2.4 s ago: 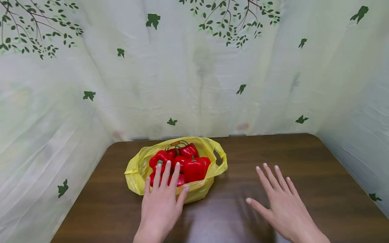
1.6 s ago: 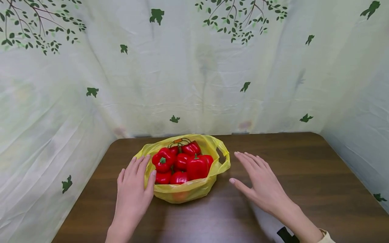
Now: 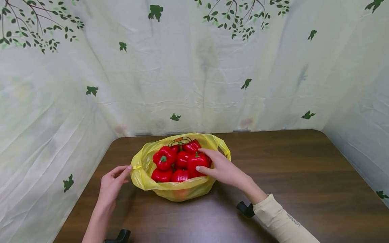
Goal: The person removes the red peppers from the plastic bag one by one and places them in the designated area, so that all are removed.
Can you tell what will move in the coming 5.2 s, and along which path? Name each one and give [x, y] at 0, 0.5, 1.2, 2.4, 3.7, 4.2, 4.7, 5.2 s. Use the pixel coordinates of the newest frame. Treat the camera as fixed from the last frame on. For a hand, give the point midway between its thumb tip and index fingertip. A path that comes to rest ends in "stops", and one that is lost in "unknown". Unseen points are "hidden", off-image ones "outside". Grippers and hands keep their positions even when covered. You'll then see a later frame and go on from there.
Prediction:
red bell pepper: [198, 165] [198, 166] [199, 164] [221, 157] [251, 157] [254, 157] [248, 154] [246, 152]
right hand: [192, 160] [191, 162] [193, 162] [217, 158] [247, 158] [249, 157] [244, 155] [242, 152]

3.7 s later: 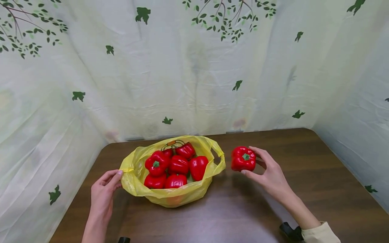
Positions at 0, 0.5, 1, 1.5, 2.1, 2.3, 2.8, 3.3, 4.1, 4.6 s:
red bell pepper: [243, 159] [246, 158] [241, 155] [238, 154] stops
right hand: [239, 160] [242, 159] [237, 156] [235, 153] [236, 153] [236, 151] [226, 148] [206, 153] [176, 161] [164, 161]

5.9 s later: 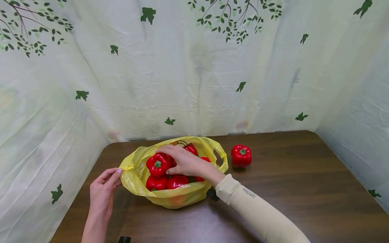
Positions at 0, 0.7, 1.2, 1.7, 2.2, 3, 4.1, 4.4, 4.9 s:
red bell pepper: [159, 164] [166, 161] [179, 157] [195, 151] [217, 146] [252, 140] [266, 152] [264, 154] [262, 155]
right hand: [156, 162] [164, 161] [177, 156] [192, 151] [214, 147] [249, 142] [263, 151] [262, 153] [259, 152]

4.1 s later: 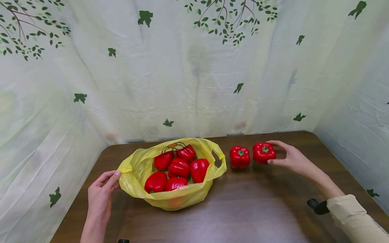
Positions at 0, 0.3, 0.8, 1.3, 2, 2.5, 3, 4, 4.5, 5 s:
right hand: [261, 152] [260, 154] [257, 153] [257, 153] [255, 148] [230, 152] [205, 158] [194, 165] [194, 166] [192, 169]

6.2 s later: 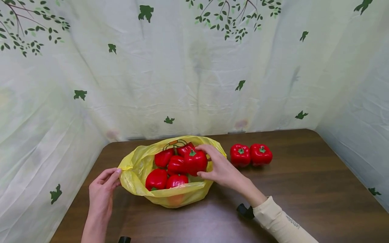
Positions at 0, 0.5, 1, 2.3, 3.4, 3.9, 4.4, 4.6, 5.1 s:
red bell pepper: [196, 163] [201, 160] [222, 153] [280, 147] [294, 153] [286, 153] [282, 153] stops
right hand: [191, 161] [196, 159] [219, 153] [277, 148] [290, 152] [281, 153] [277, 152] stops

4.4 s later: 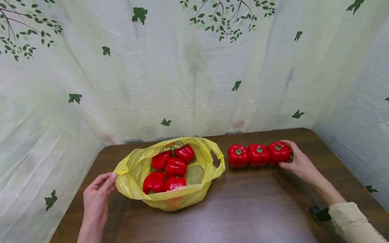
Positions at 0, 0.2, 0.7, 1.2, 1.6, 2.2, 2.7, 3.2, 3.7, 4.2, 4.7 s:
right hand: [274, 152] [275, 152] [275, 153] [273, 144] [254, 142] [211, 157] [189, 165] [176, 175] [170, 185] stops

